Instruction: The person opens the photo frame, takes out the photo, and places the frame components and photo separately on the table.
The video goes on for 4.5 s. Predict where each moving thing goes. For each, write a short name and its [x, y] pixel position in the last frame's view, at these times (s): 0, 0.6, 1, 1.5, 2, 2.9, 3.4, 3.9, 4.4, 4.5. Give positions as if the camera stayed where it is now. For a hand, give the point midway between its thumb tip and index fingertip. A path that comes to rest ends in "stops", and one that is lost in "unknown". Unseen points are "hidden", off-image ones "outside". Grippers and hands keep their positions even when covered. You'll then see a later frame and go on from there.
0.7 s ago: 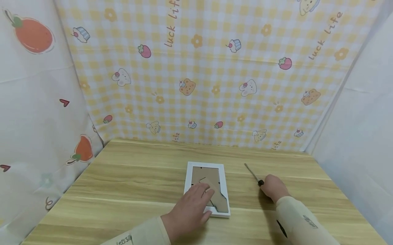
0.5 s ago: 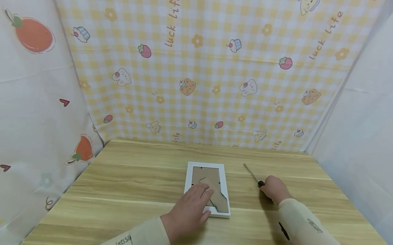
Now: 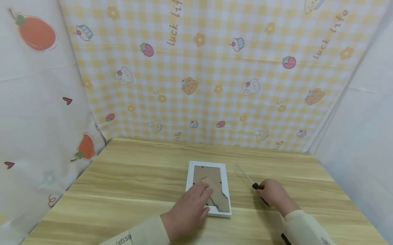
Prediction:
black-handled screwdriver: [255, 185] [242, 192] [233, 198] [224, 208] [221, 214] [219, 206] [217, 203] [221, 200] [222, 204] [223, 205]
left hand: [208, 202] [204, 199] [204, 197] [204, 199] [203, 209] [201, 206] [201, 205] [198, 197] [193, 198] [194, 200]
right hand: [257, 196] [244, 202] [235, 208] [226, 218] [222, 223] [221, 213] [216, 210] [221, 210] [223, 213] [223, 213]

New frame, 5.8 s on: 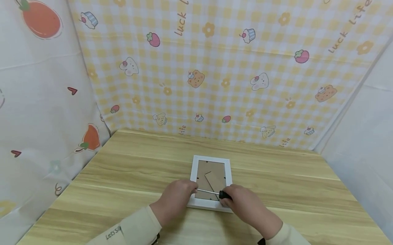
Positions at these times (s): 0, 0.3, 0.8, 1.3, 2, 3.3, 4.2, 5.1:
black-handled screwdriver: [220, 195] [219, 193] [224, 191] [230, 189] [234, 185] [227, 180] [226, 179] [219, 168]
left hand: [194, 194] [192, 194] [187, 188] [184, 182] [188, 185] stops
right hand: [222, 203] [220, 202] [224, 198] [230, 195] [234, 192] [229, 188] [228, 185] [224, 172]

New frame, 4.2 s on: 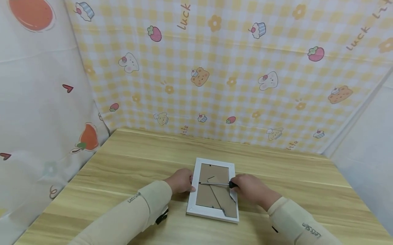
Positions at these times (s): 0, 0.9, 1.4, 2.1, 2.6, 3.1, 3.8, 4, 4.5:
black-handled screwdriver: [230, 184] [223, 174] [210, 173] [197, 152] [218, 169] [238, 186] [234, 185] [234, 185] [233, 181]
left hand: [190, 190] [190, 189] [189, 190] [192, 188] [188, 192] [189, 191] [190, 192] [190, 194] [192, 200]
right hand: [232, 191] [228, 178] [214, 169] [190, 170] unknown

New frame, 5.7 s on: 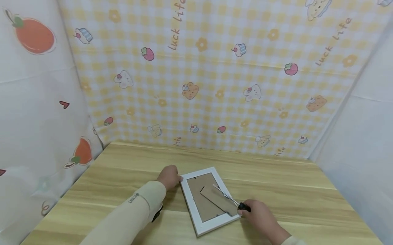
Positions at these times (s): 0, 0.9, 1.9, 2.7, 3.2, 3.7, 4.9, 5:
left hand: [176, 181] [177, 184] [174, 191] [180, 186] [179, 190] [178, 194] [181, 188] [181, 188]
right hand: [239, 214] [238, 213] [241, 205] [235, 215] [237, 212] [237, 207] [235, 216] [235, 215]

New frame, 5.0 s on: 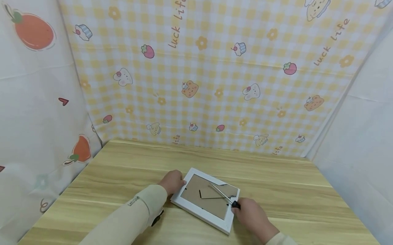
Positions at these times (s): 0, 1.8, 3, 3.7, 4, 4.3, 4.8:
black-handled screwdriver: [234, 204] [232, 194] [232, 195] [233, 195] [230, 198] [225, 202] [217, 201]
right hand: [233, 212] [233, 201] [233, 203] [232, 203] [230, 204] [225, 209] [218, 209]

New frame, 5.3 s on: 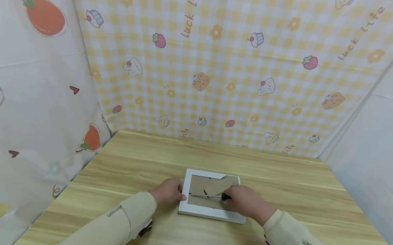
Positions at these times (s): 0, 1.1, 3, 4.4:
black-handled screwdriver: [223, 197] [221, 194] [206, 180] hidden
right hand: [224, 205] [222, 200] [211, 178] [195, 176]

